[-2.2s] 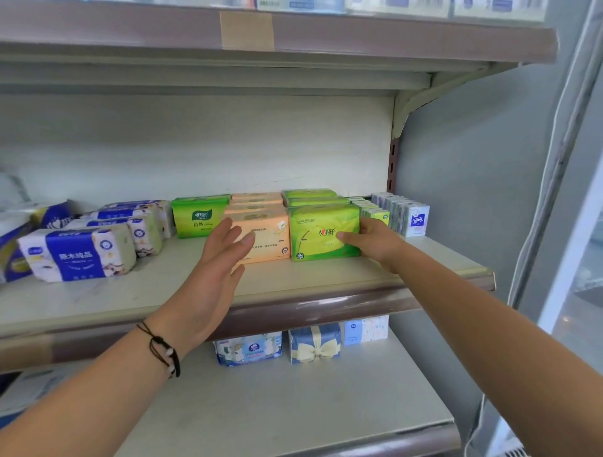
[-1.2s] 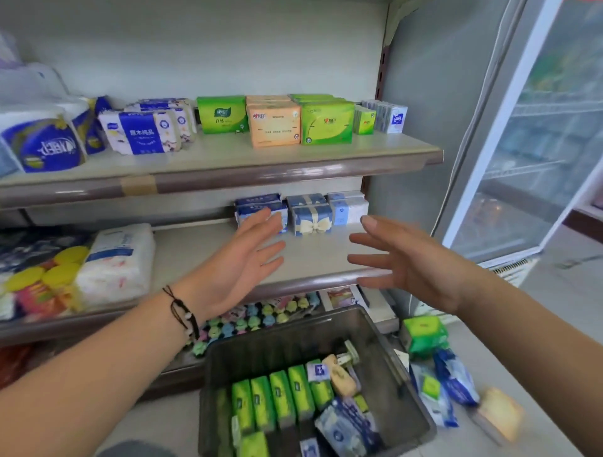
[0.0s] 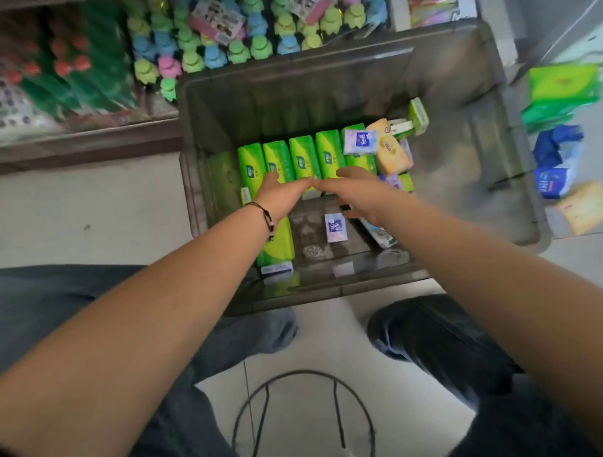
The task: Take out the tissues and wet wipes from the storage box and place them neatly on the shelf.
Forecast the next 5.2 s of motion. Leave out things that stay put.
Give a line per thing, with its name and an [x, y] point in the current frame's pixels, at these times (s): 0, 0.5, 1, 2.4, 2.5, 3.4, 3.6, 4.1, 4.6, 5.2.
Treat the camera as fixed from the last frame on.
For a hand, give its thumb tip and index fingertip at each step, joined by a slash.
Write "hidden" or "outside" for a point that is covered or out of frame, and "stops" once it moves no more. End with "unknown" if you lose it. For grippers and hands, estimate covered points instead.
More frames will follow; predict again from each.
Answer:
green tissue pack with leaf logo: [278, 160] [278, 158] [278, 161] [314, 136] [335, 118] hidden hidden [327, 179] hidden hidden
green tissue pack with leaf logo: [330, 154] [329, 152] [330, 152] [488, 131] [524, 119] outside outside outside hidden hidden
left hand: [313, 175]/[276, 174] [309, 182]/[271, 172] [303, 194]/[265, 171] [258, 149]/[262, 112] [281, 180]/[263, 77] unknown
right hand: [312, 179]/[337, 172] [323, 174]/[339, 166] [321, 179]/[342, 163] [591, 112]/[517, 116] outside/[570, 94] outside outside unknown

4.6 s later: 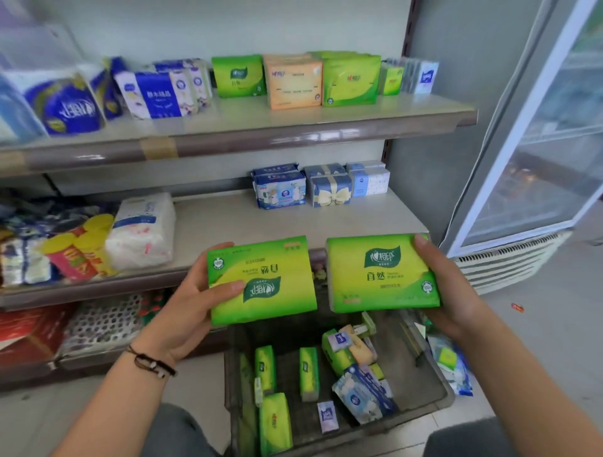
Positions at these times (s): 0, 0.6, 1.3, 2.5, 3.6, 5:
green tissue pack with leaf logo: [262, 280] [169, 163] [143, 101] [146, 63] [153, 65] [176, 80]
green tissue pack with leaf logo: [383, 272] [308, 111] [233, 24] [219, 48] [225, 56] [220, 50]
left hand: [245, 298]/[242, 249] [137, 146]/[155, 124] [118, 75]/[137, 81] [136, 44]/[124, 44] [144, 53]/[131, 46] [167, 69]/[152, 58]
right hand: [415, 240]/[385, 247] [345, 110]/[327, 119] [282, 86]/[279, 66] [236, 71]/[249, 42] [243, 73]/[256, 60] [239, 55]/[248, 44]

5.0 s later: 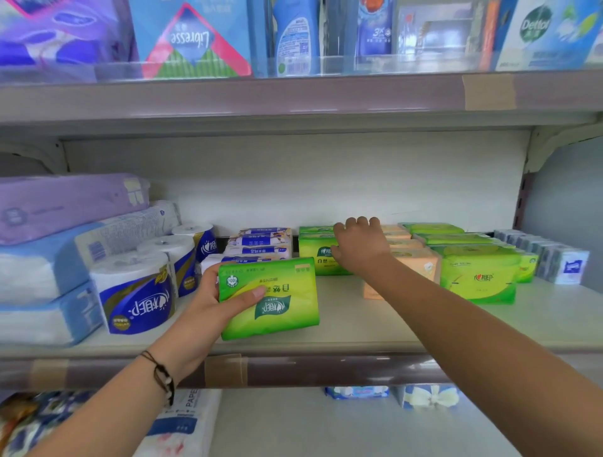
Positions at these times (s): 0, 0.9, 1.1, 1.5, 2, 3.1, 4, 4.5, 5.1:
green tissue pack with leaf logo: [269, 297] [340, 269] [353, 277] [346, 294] [334, 281] [327, 263] [328, 266] stops
green tissue pack with leaf logo: [324, 254] [327, 242] stops
left hand: [263, 296]/[246, 263] [325, 292]/[285, 254] [306, 274]/[292, 232] [329, 300]/[322, 252] [316, 288]/[306, 261] [317, 259]/[305, 233] [318, 265]/[298, 241] [334, 270]/[315, 219] outside/[355, 315]
right hand: [336, 241]/[345, 229] [353, 279]/[356, 259] [363, 263]/[365, 239] [353, 275]/[347, 251] [380, 239]/[378, 220] [426, 243]/[392, 241] [417, 254]/[388, 257] [430, 255]/[396, 253] outside/[504, 380]

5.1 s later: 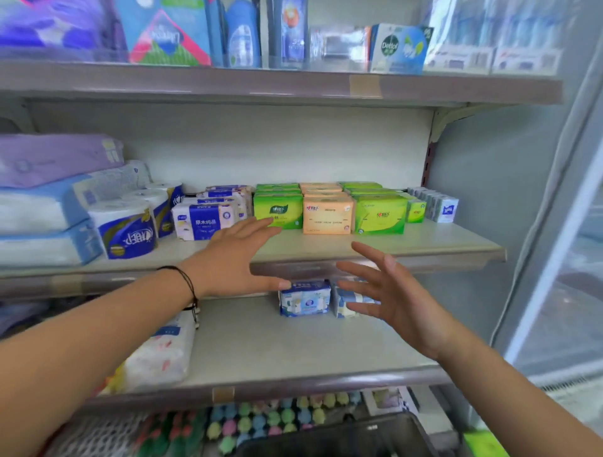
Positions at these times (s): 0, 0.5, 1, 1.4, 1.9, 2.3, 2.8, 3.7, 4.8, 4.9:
green tissue pack with leaf logo: hidden outside outside outside outside outside outside [309, 435] [321, 391] [321, 390]
green tissue pack with leaf logo: hidden outside outside outside outside outside outside outside [411, 407] [408, 403]
left hand: [290, 283]/[282, 224] outside/[309, 452] outside outside outside outside outside outside/[286, 427] [309, 411]/[309, 380] [310, 412]/[305, 379]
right hand: [378, 261]/[351, 245] outside outside outside outside outside outside [411, 456]/[405, 451] [439, 387]/[414, 372] [436, 384]/[411, 372]

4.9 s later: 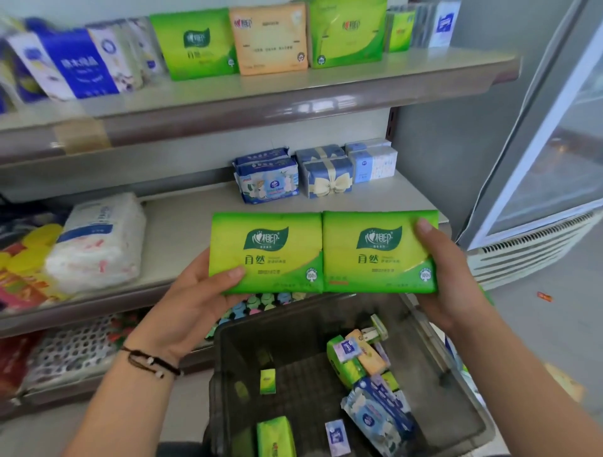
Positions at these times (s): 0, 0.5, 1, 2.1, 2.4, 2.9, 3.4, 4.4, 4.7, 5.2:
green tissue pack with leaf logo: [267, 253] [258, 261] [214, 264] [145, 20] [180, 33] [193, 49] [194, 46] [188, 14] stops
green tissue pack with leaf logo: [380, 252] [363, 256] [330, 232] [288, 29] [284, 40] [261, 28] [267, 36] [165, 13] outside [170, 28]
left hand: [247, 276]/[252, 247] [233, 265]/[244, 247] [182, 283]/[191, 249] [109, 17]/outside [157, 33]/[150, 10] [170, 51]/[167, 38] [171, 44]/[165, 36] [131, 29]/[148, 3] outside [151, 36]/[147, 16]
right hand: [416, 225]/[386, 220] [396, 228]/[376, 236] [365, 199]/[349, 206] outside/[317, 16] [335, 12]/[312, 23] outside/[293, 7] [318, 12]/[297, 18] outside/[225, 12] outside outside

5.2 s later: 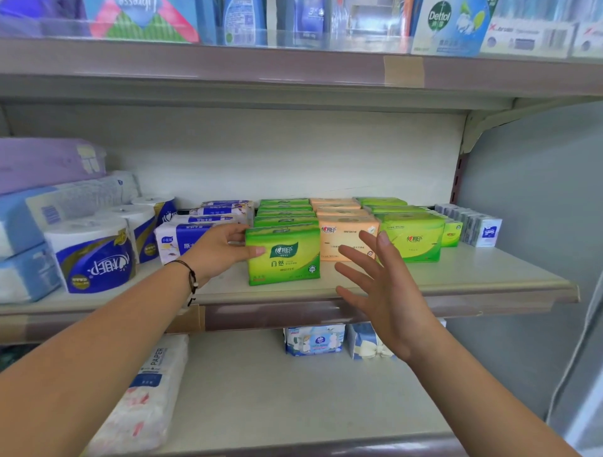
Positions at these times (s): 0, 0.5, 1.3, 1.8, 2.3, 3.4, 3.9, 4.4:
green tissue pack with leaf logo: [284, 253] [289, 253] [290, 324] hidden hidden hidden hidden hidden
left hand: [264, 250]/[263, 231] [270, 247]/[262, 230] outside outside outside outside outside outside
right hand: [378, 237]/[356, 230] [394, 243]/[370, 232] outside outside outside outside outside outside

